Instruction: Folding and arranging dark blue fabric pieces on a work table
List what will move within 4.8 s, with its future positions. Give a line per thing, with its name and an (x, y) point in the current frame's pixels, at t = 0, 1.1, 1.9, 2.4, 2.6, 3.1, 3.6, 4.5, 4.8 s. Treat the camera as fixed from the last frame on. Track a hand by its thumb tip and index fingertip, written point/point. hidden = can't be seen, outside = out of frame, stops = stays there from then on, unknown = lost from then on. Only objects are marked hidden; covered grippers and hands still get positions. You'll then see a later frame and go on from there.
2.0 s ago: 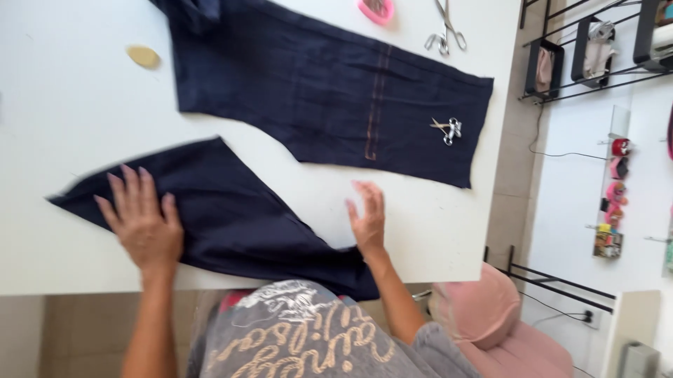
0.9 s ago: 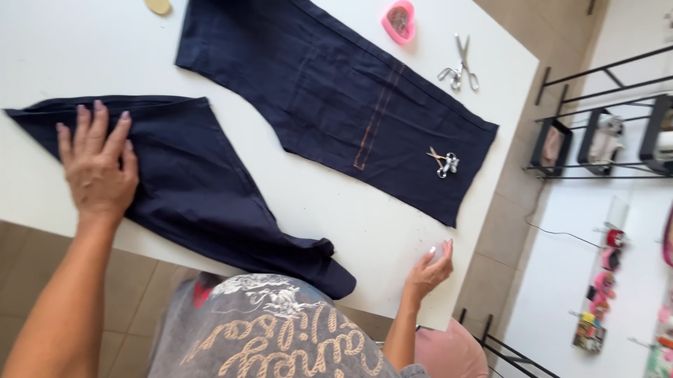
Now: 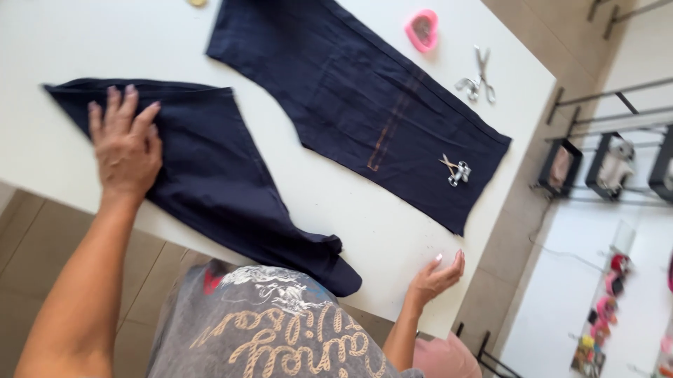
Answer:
left hand: (151, 127)/(157, 103) (152, 125)/(155, 97) (151, 125)/(155, 98) (151, 126)/(142, 90) (151, 127)/(138, 92) (149, 126)/(145, 94) (146, 126)/(143, 95) (144, 126)/(146, 107) (145, 127)/(144, 102)
right hand: (444, 260)/(459, 254) (442, 263)/(459, 255) (440, 265)/(449, 253) (438, 267)/(469, 259) (438, 266)/(448, 250) (439, 266)/(456, 251) (439, 266)/(449, 249) (440, 265)/(446, 248) (439, 265)/(452, 248)

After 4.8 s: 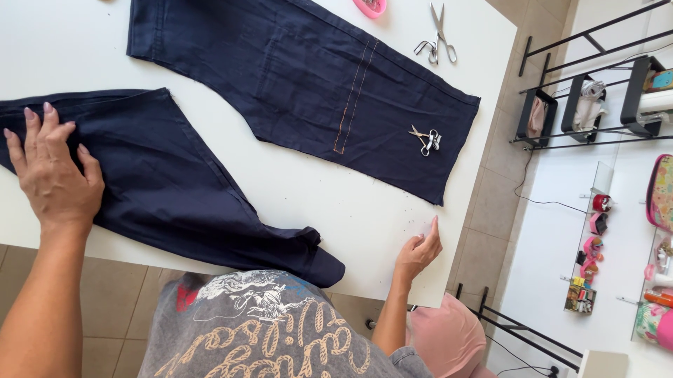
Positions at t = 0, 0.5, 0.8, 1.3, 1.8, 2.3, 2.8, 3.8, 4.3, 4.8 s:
navy fabric panel with orange stitching: (303, 81) (303, 81) (303, 81) (303, 81) (303, 81) (303, 81) (303, 81) (307, 70) (305, 59) (316, 55)
pink heart-shaped pin dish: (369, 5) (369, 5) (369, 5) (369, 5) (369, 5) (369, 5) (369, 5) (369, 5) outside (422, 131)
large silver scissors: (439, 36) (439, 36) (439, 36) (439, 36) (439, 36) (448, 2) outside (406, 58) outside (429, 116)
left hand: (78, 150)/(68, 124) (81, 147)/(76, 115) (82, 144)/(80, 112) (76, 145)/(74, 113) (75, 144)/(71, 104) (69, 143)/(64, 103) (77, 147)/(67, 104) (243, 46)/(251, 13) (244, 47)/(253, 13) (244, 50)/(253, 19)
right hand: (423, 239)/(433, 220) (424, 239)/(428, 219) (426, 223)/(435, 210) (425, 138)/(426, 129) (430, 17)/(450, 19) (444, 1)/(452, 4) outside (392, 62)/(409, 55) (352, 3)/outside (402, 126)/(442, 123)

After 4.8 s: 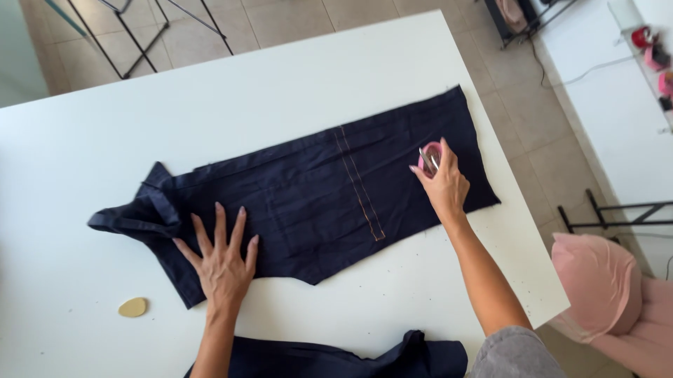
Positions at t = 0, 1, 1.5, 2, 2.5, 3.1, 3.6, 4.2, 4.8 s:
navy fabric panel with orange stitching: (310, 205) (311, 198) (297, 149) stops
plain navy fabric piece: outside outside outside outside outside (346, 334) (378, 306) (368, 289) (364, 276)
pink heart-shaped pin dish: (431, 159) (396, 81) stops
large silver scissors: (433, 164) (472, 144) (421, 114) stops
left hand: (255, 237)/(244, 210) (259, 230)/(245, 205) (161, 188)/(141, 168) outside unknown
right hand: (412, 170)/(443, 142) (459, 120)/(468, 120) unknown

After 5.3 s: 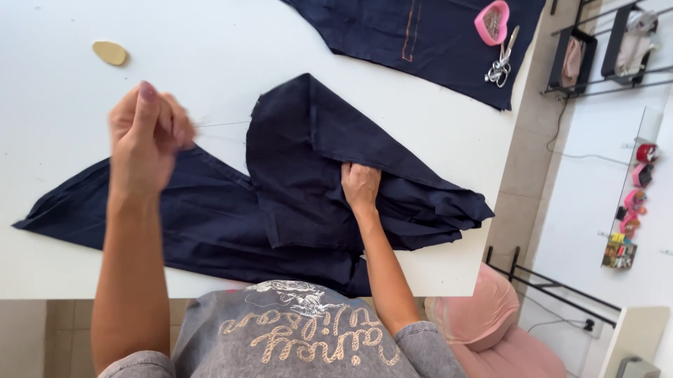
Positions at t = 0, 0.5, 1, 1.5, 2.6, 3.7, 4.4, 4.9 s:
plain navy fabric piece: (352, 158) (346, 169) (356, 166) (351, 166) (361, 165) (361, 165) (346, 170) (346, 179)
left hand: (142, 87)/(165, 128) (230, 139)/(209, 103) (254, 113)/(242, 130) (228, 70)/(238, 87) (214, 164)/(202, 175) (311, 141)/(314, 120) (316, 173)/(315, 139) (316, 172)/(315, 137)
right hand: (348, 160)/(352, 157) (351, 154)/(357, 159) (280, 129)/(281, 99) (260, 139)/(272, 100) (250, 148)/(265, 102) (334, 135)/(327, 116) (342, 72)/(349, 66) (475, 73)/(472, 77)

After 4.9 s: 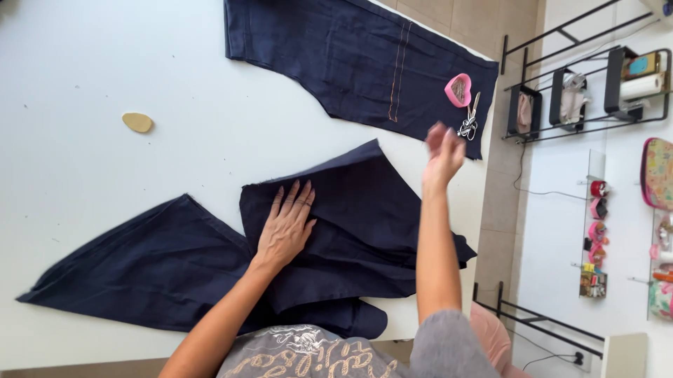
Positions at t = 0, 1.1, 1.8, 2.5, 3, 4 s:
left hand: (315, 219)/(314, 187) (222, 168)/(212, 168) (198, 196)/(193, 210) (169, 231)/(166, 246) (272, 278)/(265, 280) (276, 308)/(272, 297)
right hand: (450, 128)/(447, 131) (385, 233)/(385, 234) (282, 227)/(284, 229) (280, 223)/(282, 211) (321, 215)/(324, 214) (295, 279)/(297, 277)

